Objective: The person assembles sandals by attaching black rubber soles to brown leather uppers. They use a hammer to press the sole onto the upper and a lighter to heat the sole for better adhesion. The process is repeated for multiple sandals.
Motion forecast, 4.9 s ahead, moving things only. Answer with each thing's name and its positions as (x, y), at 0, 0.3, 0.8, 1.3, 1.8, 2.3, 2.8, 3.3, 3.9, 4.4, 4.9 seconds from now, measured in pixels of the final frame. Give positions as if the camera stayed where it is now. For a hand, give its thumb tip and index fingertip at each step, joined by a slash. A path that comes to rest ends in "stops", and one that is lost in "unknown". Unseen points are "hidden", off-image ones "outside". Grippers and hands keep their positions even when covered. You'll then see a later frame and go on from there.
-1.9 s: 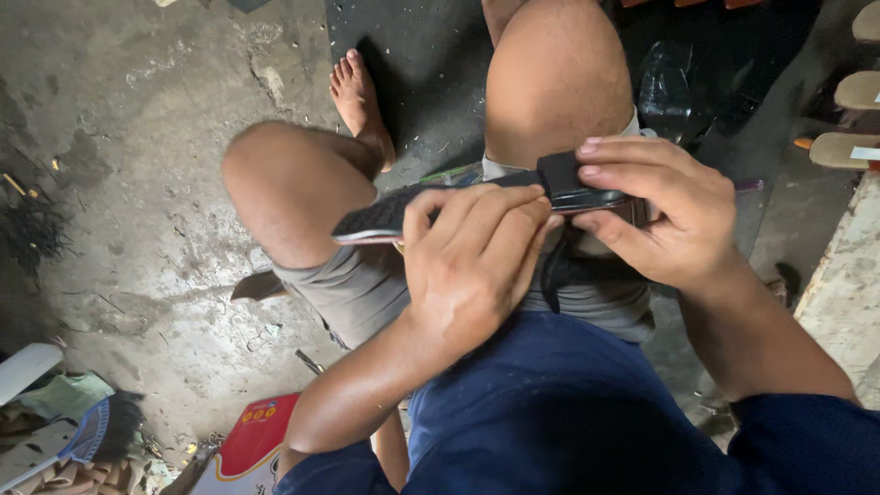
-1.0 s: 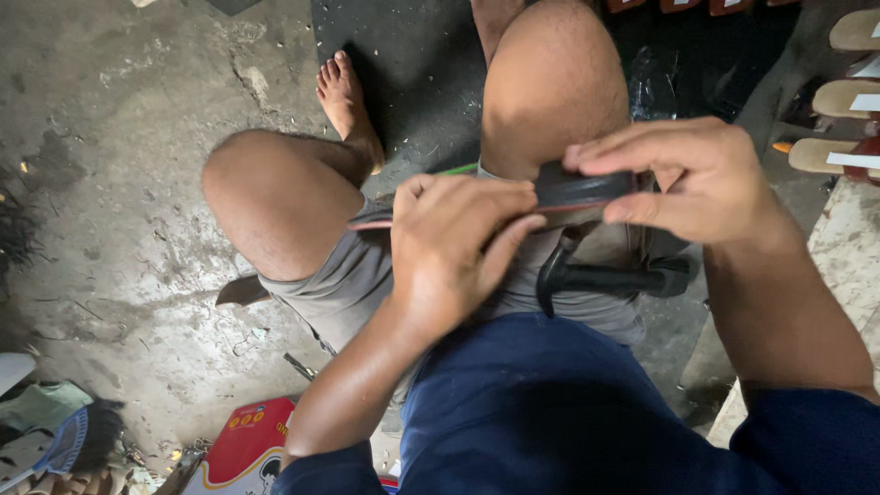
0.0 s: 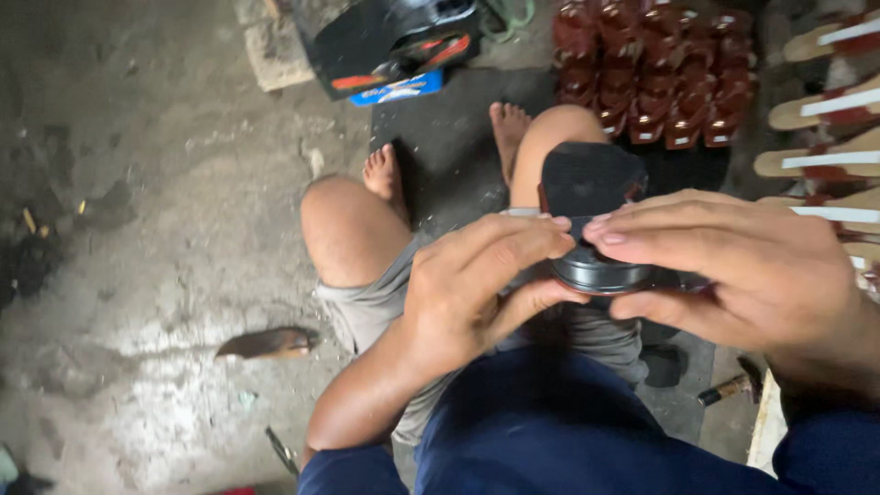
brown leather sandal with black sole: (594, 220) (560, 219) (510, 210) (499, 193) (505, 182) (503, 181) (498, 191) (501, 177) (481, 141) (450, 194) (462, 227)
left hand: (593, 289)/(576, 227) (555, 318)/(534, 252) (470, 254)/(427, 215) (481, 223)/(448, 201) (473, 247)/(436, 212) (456, 252)/(438, 213) (445, 228)/(420, 198) (484, 243)/(443, 221) (407, 215)/(402, 197) (435, 203)/(426, 180) (415, 237)/(413, 180)
right hand: (626, 316)/(622, 249) (563, 307)/(546, 247) (520, 203)/(519, 173) (476, 215)/(473, 186) (475, 244)/(468, 200) (472, 253)/(465, 205) (497, 225)/(487, 185) (487, 231)/(484, 215) (496, 232)/(507, 208) (495, 222)/(481, 206) (499, 251)/(492, 244)

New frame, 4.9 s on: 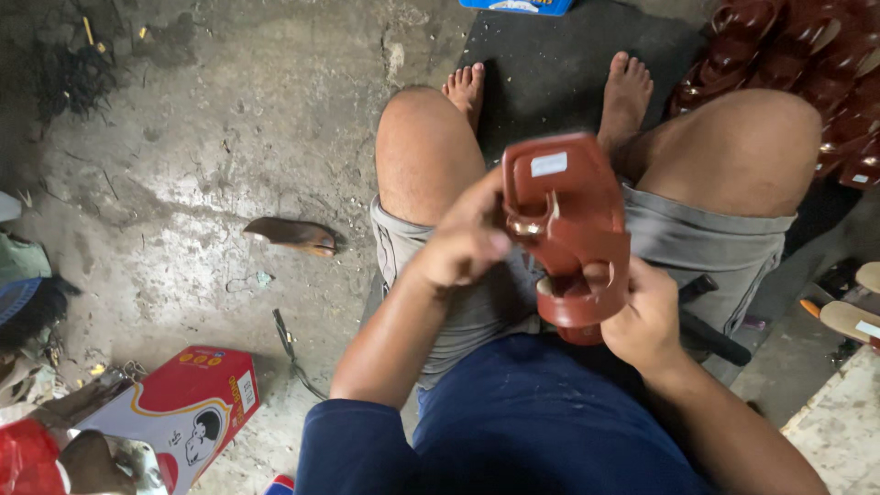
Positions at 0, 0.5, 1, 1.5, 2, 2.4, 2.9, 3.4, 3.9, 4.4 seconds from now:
brown leather sandal with black sole: (571, 234) (592, 245) (585, 239) (604, 249) (596, 255) (585, 250) (586, 249) (600, 266) (593, 283) (593, 290)
black claw hammer: (704, 330) (704, 330) (674, 303) (709, 317) (715, 312) (708, 292) (736, 280) (792, 310) (822, 349) (833, 333)
left hand: (525, 236)/(550, 167) (576, 216)/(561, 132) (598, 280)/(569, 156) (602, 328)/(600, 197) (599, 320)/(597, 213) (586, 308)/(575, 197) (589, 299)/(574, 163) (601, 314)/(616, 184) (607, 316)/(620, 218) (616, 298)/(621, 232)
right hand: (591, 269)/(584, 255) (609, 302)/(609, 286) (668, 321)/(670, 276) (640, 356)/(635, 340) (625, 355)/(616, 338) (612, 327)/(618, 306) (626, 315)/(629, 294) (645, 328)/(652, 304) (664, 330)/(668, 312) (668, 315)/(675, 289)

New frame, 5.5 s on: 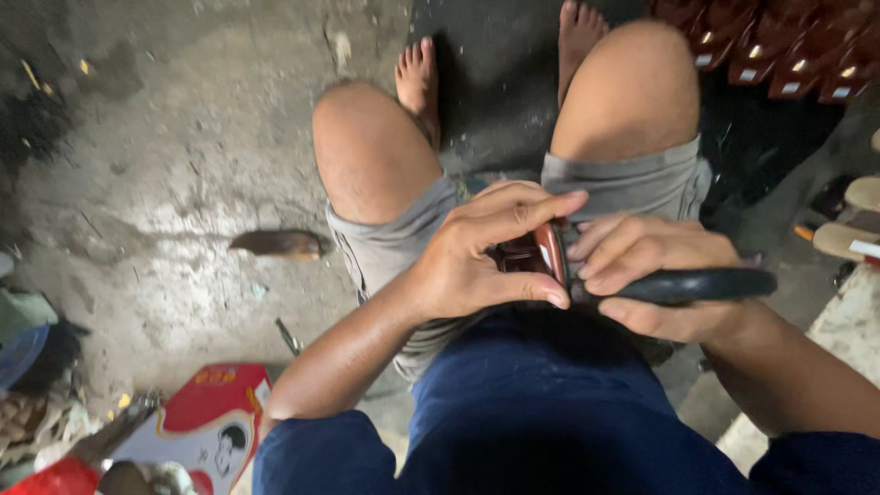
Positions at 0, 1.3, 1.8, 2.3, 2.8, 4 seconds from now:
brown leather sandal with black sole: (543, 254) (506, 268) (523, 259) (527, 254) (525, 245) (551, 253)
black claw hammer: (671, 286) (657, 315) (646, 311) (651, 309) (624, 350) (669, 334)
left hand: (557, 304)/(571, 200) (554, 343)/(567, 269) (547, 339)/(551, 249) (556, 330)/(574, 258) (550, 292)/(479, 173) (567, 336)/(569, 242)
right hand: (608, 307)/(602, 285) (595, 349)/(587, 329) (595, 344)/(581, 324) (586, 347)/(573, 316) (568, 327)/(600, 298) (616, 359)/(614, 341)

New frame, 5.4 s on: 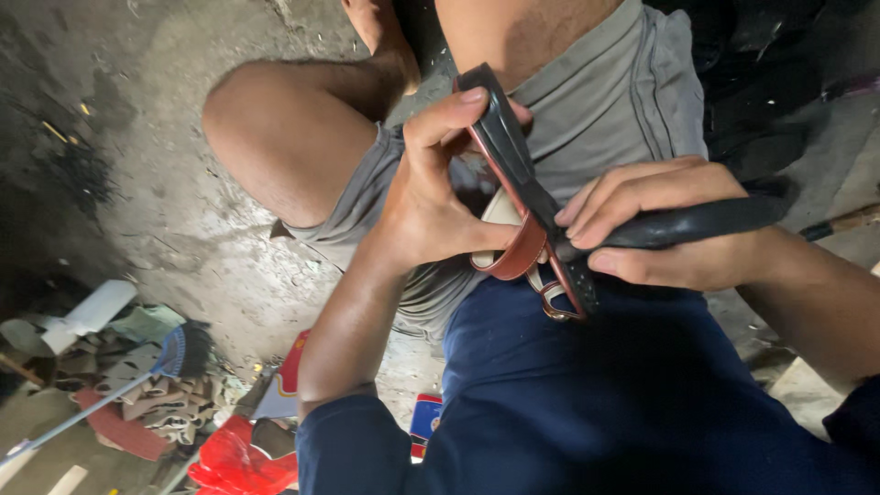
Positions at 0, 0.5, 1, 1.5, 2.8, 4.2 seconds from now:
brown leather sandal with black sole: (525, 203) (532, 205) (538, 208) (546, 222) (440, 164) outside
black claw hammer: (667, 227) (670, 200) (680, 205) (670, 177) hidden (572, 206)
left hand: (542, 235)/(472, 103) (545, 239)/(489, 108) (535, 230)/(496, 105) (531, 229)/(506, 126) (405, 173)/(386, 129) outside
right hand: (599, 264)/(590, 247) (601, 253)/(582, 232) (603, 245)/(590, 222) (601, 238)/(584, 223) (496, 205)/(470, 167) outside

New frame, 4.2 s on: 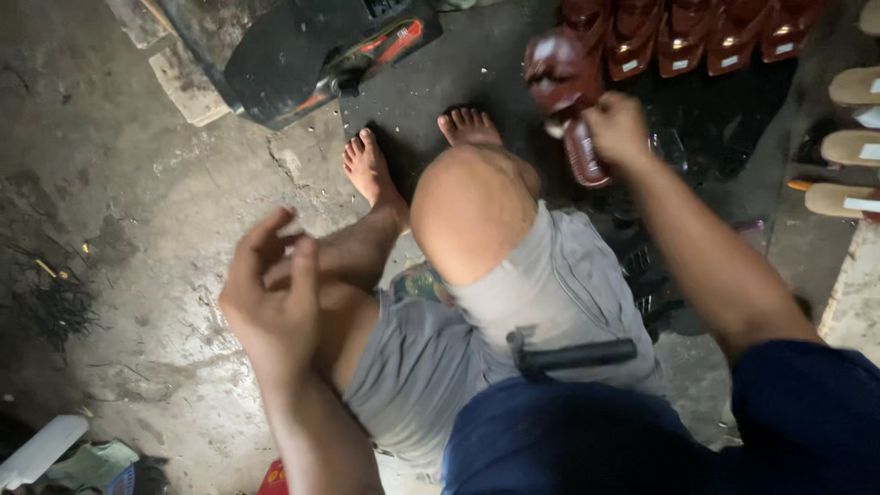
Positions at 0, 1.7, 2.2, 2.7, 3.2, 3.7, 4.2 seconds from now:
black rubber sole: (314, 48) (314, 48) (314, 48) hidden hidden hidden (252, 18)
black rubber sole: hidden (675, 340) (675, 340) (675, 340) (672, 327) (687, 347) (732, 292)
left hand: (306, 238)/(278, 210) (344, 213)/(319, 182) (423, 121)/(415, 55) (215, 163)/(202, 143) (232, 232)/(223, 221) (275, 142)/(231, 102) (203, 26)/(203, 18)

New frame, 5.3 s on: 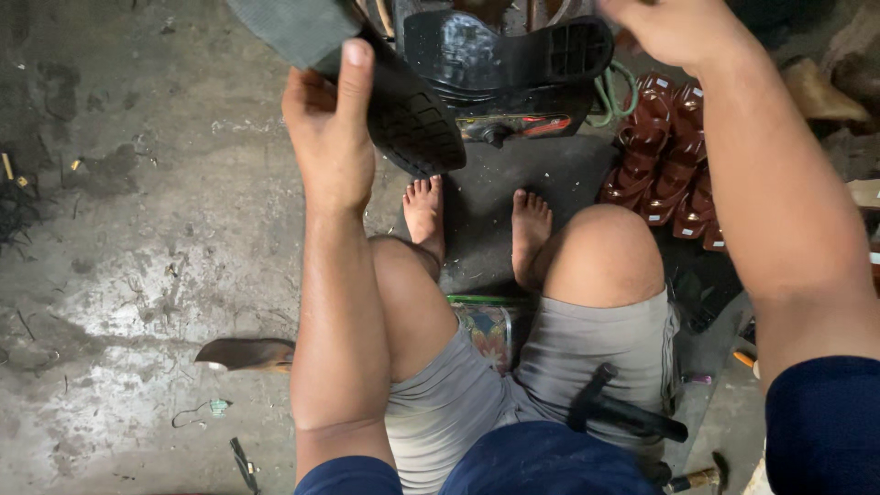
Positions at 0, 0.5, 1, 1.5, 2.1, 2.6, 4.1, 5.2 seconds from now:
black rubber sole: (369, 80) (395, 89) (397, 99) (515, 263) (560, 416) (563, 447) (452, 374) (522, 314)
green-handled scissors: (612, 94) (612, 94) (612, 94) (628, 99) (709, 471) (686, 473) (683, 445) (659, 423)
left hand: (356, 49)/(353, 39) (375, 53)/(369, 30) (405, 92)/(395, 70) (548, 292)/(530, 246) (604, 488)/(600, 442) outside/(624, 486) (570, 466)/(603, 436) (505, 329)/(487, 289)
right hand: (608, 7)/(607, 9) (564, 100)/(561, 34) (633, 25)/(639, 22) (622, 106)/(632, 101) (661, 459)/(689, 408) (664, 486)/(687, 425) (707, 465)/(700, 398) (605, 438)/(623, 387)

